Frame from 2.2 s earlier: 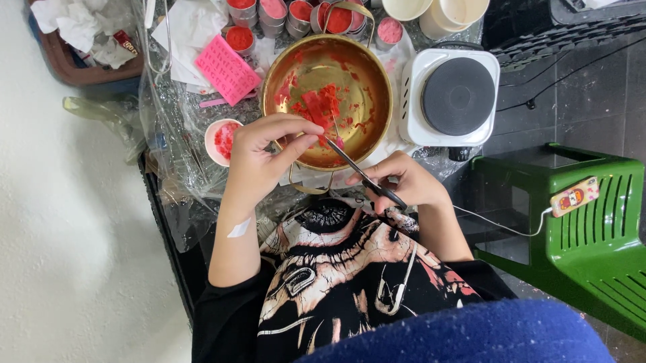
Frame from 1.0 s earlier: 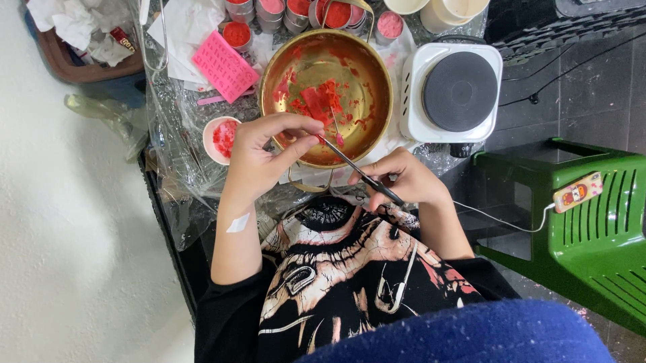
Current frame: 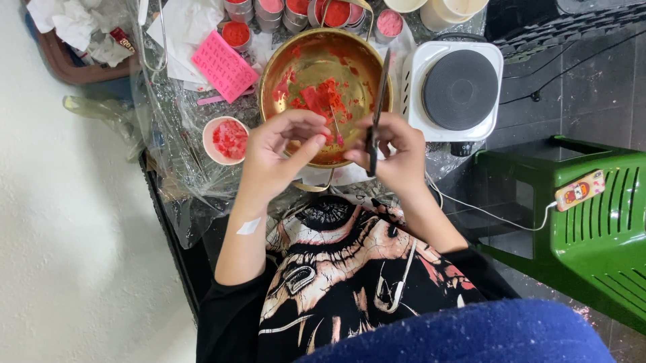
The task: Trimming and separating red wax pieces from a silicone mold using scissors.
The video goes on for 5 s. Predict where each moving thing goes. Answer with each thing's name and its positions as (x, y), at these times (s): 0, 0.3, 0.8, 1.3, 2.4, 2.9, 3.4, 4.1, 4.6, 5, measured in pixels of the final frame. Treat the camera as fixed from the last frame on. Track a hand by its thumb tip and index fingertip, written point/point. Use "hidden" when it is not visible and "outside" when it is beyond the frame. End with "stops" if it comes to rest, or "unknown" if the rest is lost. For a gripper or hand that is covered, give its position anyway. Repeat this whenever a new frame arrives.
black-handled scissors: (376, 123) (385, 116) (376, 107) (364, 97) (355, 80) (402, 109) (351, 135) (345, 150) (350, 155) (353, 157)
red wax slab with letter pattern: (315, 100) (315, 100) (315, 100) (315, 100) (315, 100) (299, 101) (294, 115) (290, 113) stops
left hand: (321, 141)/(321, 120) (329, 144)/(327, 124) (313, 125)/(313, 113) (319, 141)/(316, 133) (304, 119)/(309, 101) (293, 108)/(299, 91) (304, 115)/(301, 102) (302, 115)/(297, 101) (303, 122)/(297, 101) (299, 120)/(295, 102)
right hand: (345, 155)/(359, 128) (339, 146)/(358, 118) (339, 146)/(353, 117) (340, 132)/(349, 105) (346, 111)/(360, 82) (353, 139)/(377, 117) (360, 173)/(341, 154) (350, 188)/(338, 168) (361, 196)/(345, 172) (363, 197)/(349, 172)

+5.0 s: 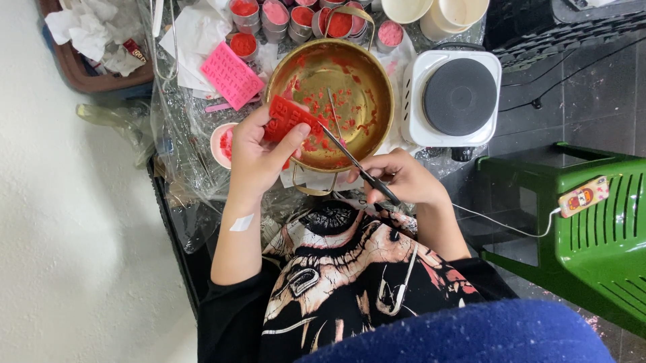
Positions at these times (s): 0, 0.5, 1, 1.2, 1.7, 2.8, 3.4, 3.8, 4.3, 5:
black-handled scissors: (356, 164) (354, 172) (357, 177) (359, 177) (359, 177) (383, 124) (355, 117) (373, 105) (372, 102) (359, 157)
red wax slab with letter pattern: (292, 121) (282, 127) (288, 132) (293, 132) (301, 132) (311, 105) (306, 119) (306, 111) (299, 90) (299, 90)
small red wax fragment: hidden hidden hidden hidden hidden hidden (330, 126) (345, 121) (349, 121) (316, 124)
left hand: (304, 128)/(300, 111) (296, 142)/(294, 129) (301, 147)/(288, 140) (302, 152)/(304, 137) (309, 155)/(305, 138) (329, 123)/(329, 111) (317, 123)/(318, 115) (316, 111)/(307, 93) (322, 110)/(318, 80) (309, 130)/(302, 116)
right hand: (367, 203)/(352, 179) (374, 206)/(356, 179) (379, 212)/(359, 188) (381, 210)/(363, 190) (380, 209)/(362, 189) (356, 164)/(369, 132) (334, 139)/(350, 119) (349, 130)/(365, 107) (355, 127)/(368, 102) (362, 185)/(344, 157)

